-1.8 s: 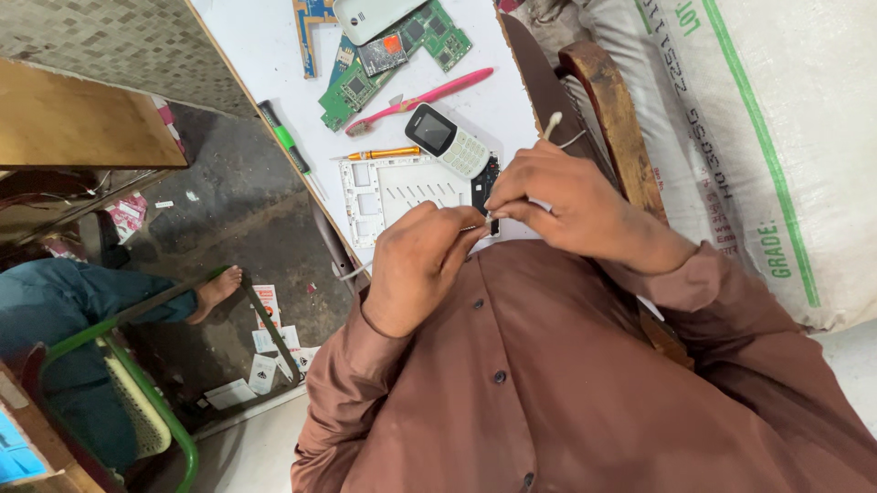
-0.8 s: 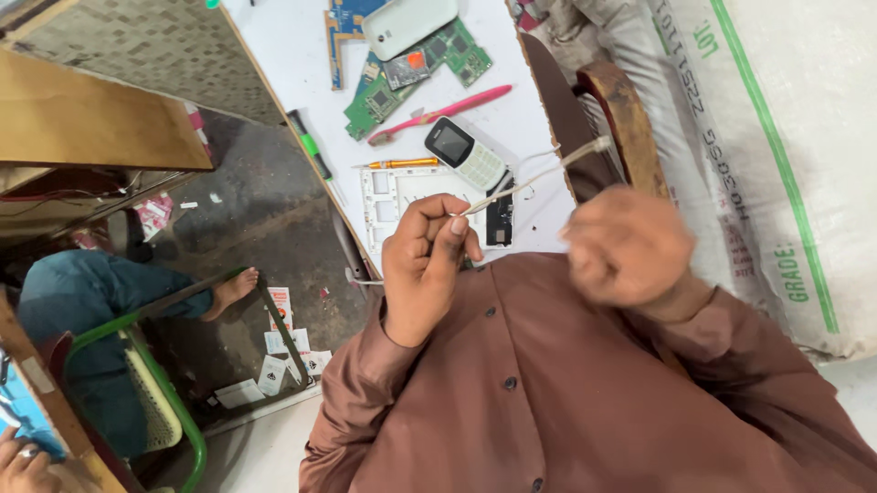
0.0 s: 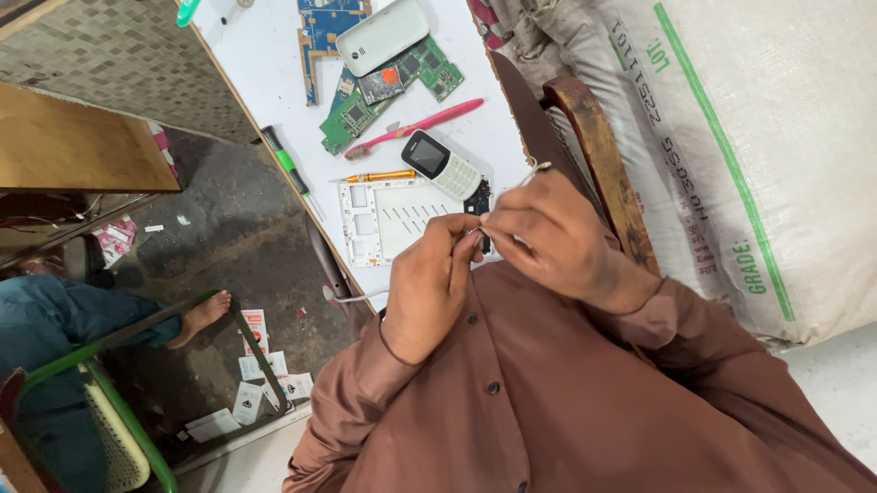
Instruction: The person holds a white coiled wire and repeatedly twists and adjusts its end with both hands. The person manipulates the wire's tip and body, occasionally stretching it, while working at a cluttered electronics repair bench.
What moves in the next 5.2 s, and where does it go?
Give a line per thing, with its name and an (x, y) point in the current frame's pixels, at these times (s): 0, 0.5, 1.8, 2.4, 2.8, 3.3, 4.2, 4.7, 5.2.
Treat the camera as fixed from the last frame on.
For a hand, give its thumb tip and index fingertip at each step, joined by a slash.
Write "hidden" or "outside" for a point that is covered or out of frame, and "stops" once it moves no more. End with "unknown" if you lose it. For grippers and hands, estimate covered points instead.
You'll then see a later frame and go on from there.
white cable with coiled wire wrap: (484, 227) (504, 250) (470, 209) (483, 230) (505, 249) (459, 201) (465, 207) (478, 217) (477, 217)
left hand: (474, 236)/(469, 224) (487, 266)/(505, 234) (450, 231)/(450, 228) (474, 243)/(468, 232) (483, 261)/(495, 238) (427, 216)/(427, 205) (430, 235)/(430, 228) (452, 238)/(456, 228) (465, 234)/(461, 220)
right hand: (488, 226)/(493, 219) (509, 243)/(499, 241) (465, 226)/(453, 209) (491, 231)/(491, 214) (502, 245)/(495, 249) (530, 201)/(533, 192) (509, 171)/(522, 153) (491, 237)/(472, 214) (482, 232)/(486, 220)

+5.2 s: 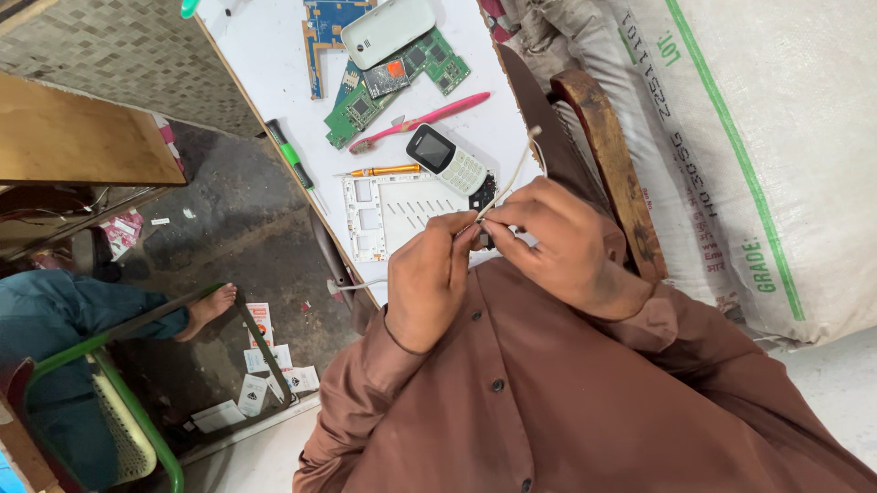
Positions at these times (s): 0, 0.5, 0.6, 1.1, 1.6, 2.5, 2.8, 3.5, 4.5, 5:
white cable with coiled wire wrap: (485, 212) (487, 232) (490, 237) (466, 222) (448, 174) (492, 218) (511, 242) (485, 191) (481, 185) (484, 218)
left hand: (472, 230)/(468, 216) (481, 240)/(475, 227) (488, 244)/(480, 231) (431, 227)/(433, 215) (410, 214)/(411, 205) (480, 232)/(480, 219) (478, 249)/(498, 236) (430, 200)/(431, 193) (441, 214)/(452, 209) (473, 240)/(478, 219)
right hand: (489, 227)/(493, 215) (491, 229)/(492, 217) (495, 232)/(492, 223) (512, 225)/(498, 222) (550, 239)/(549, 202) (498, 213)/(499, 199) (511, 236)/(500, 237) (584, 249)/(554, 202) (658, 122)/(666, 102) (488, 234)/(480, 217)

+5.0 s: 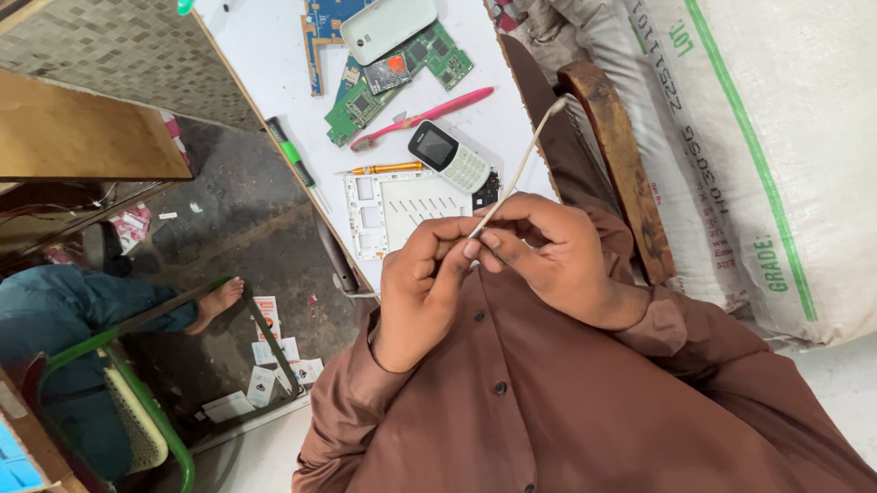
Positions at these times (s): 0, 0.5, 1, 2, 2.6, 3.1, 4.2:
white cable with coiled wire wrap: (485, 220) (490, 231) (498, 253) (475, 189) (477, 205) (480, 216) (504, 239)
left hand: (473, 244)/(479, 222) (485, 241)/(480, 226) (463, 257)/(476, 243) (441, 217)/(450, 216) (468, 229)/(468, 210) (470, 233)/(468, 222) (483, 253)/(487, 237)
right hand: (488, 238)/(480, 220) (500, 228)/(503, 218) (521, 223)/(510, 216) (516, 261)/(519, 208) (489, 222)/(492, 205) (484, 228)/(486, 218) (503, 238)/(490, 227)

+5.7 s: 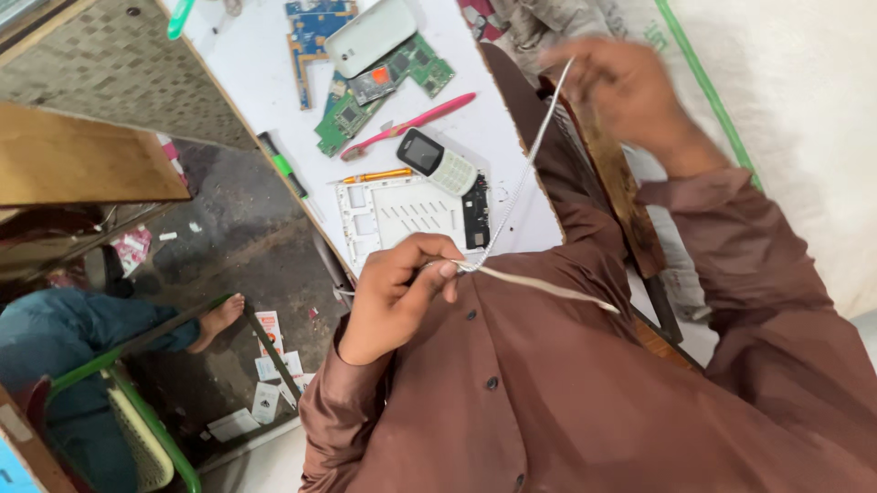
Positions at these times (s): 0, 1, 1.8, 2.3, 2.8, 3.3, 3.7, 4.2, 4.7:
white cable with coiled wire wrap: (480, 268) (467, 200) (444, 184) (468, 210) (479, 237) (486, 222) (477, 194) (477, 188) (467, 197)
left hand: (441, 257)/(451, 251) (387, 223)/(384, 215) (379, 220)/(374, 210) (385, 236)/(385, 227) (395, 253)/(395, 245) (395, 244)/(398, 235) (383, 220)/(384, 214) (439, 222)/(436, 219) (453, 221)/(447, 211)
right hand: (582, 85)/(552, 72) (604, 304)/(589, 304) (554, 247)/(538, 242) (548, 204)/(527, 197) (562, 163)/(548, 155) (592, 164)/(578, 162) (563, 193)/(547, 218) (563, 152)/(538, 162) (514, 204)/(511, 175)

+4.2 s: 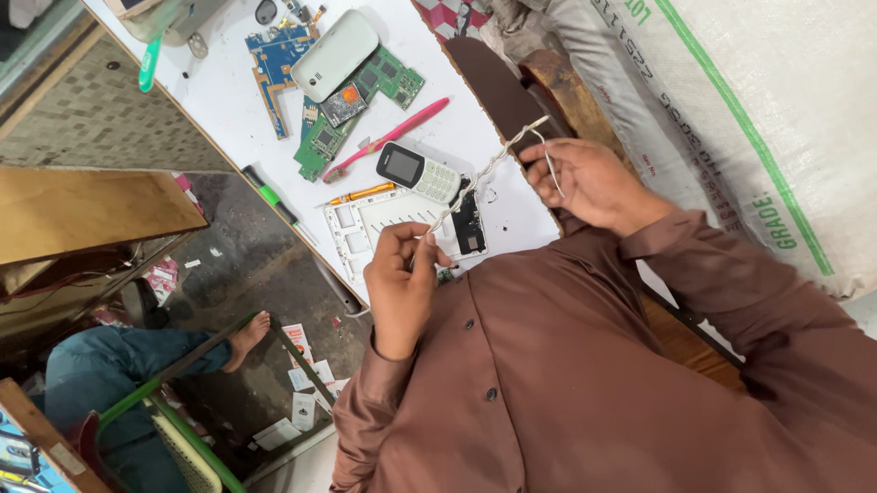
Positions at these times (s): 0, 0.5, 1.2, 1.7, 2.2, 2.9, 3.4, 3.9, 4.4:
white cable with coiled wire wrap: (463, 193) (449, 208) (439, 222) (440, 221) (443, 224) (441, 214) (435, 227) (438, 223) (452, 224)
left hand: (426, 235)/(424, 231) (439, 232)/(434, 222) (434, 231)/(440, 228) (435, 228)/(428, 218) (440, 232)/(431, 223) (425, 227)/(424, 224) (428, 235)/(439, 231) (431, 229)/(432, 219) (435, 243)/(437, 219)
right hand: (549, 144)/(526, 156) (495, 211)/(488, 183) (441, 225)/(440, 210) (450, 216)/(444, 208) (446, 220)/(437, 215) (450, 225)/(455, 212) (445, 230)/(435, 217) (440, 218)/(440, 212) (453, 219)/(449, 213)

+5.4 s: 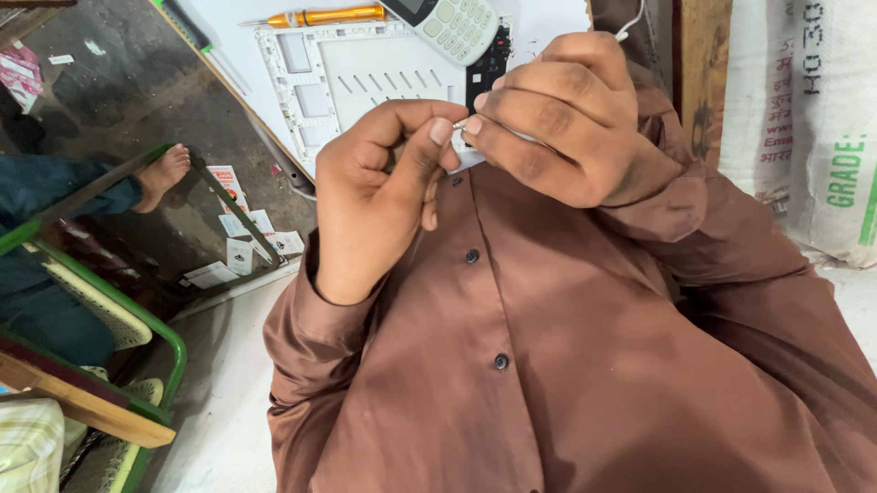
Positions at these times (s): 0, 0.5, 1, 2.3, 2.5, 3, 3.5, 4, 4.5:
white cable with coiled wire wrap: (460, 125) (471, 120) (470, 109) (468, 121) (468, 115) (500, 97) (475, 111) (469, 123) (473, 120)
left hand: (441, 124)/(459, 116) (455, 143)/(454, 122) (440, 119)/(439, 109) (455, 114)/(432, 75) (458, 121)/(450, 89) (453, 143)/(479, 107) (455, 115)/(456, 113) (452, 116)/(468, 127) (461, 129)/(456, 121)
right hand: (471, 134)/(471, 125) (480, 113)/(479, 93) (489, 101)/(490, 83) (468, 123)/(485, 111) (481, 118)/(485, 98) (493, 115)/(484, 103) (459, 154)/(485, 123) (461, 126)/(479, 115) (473, 123)/(489, 116)

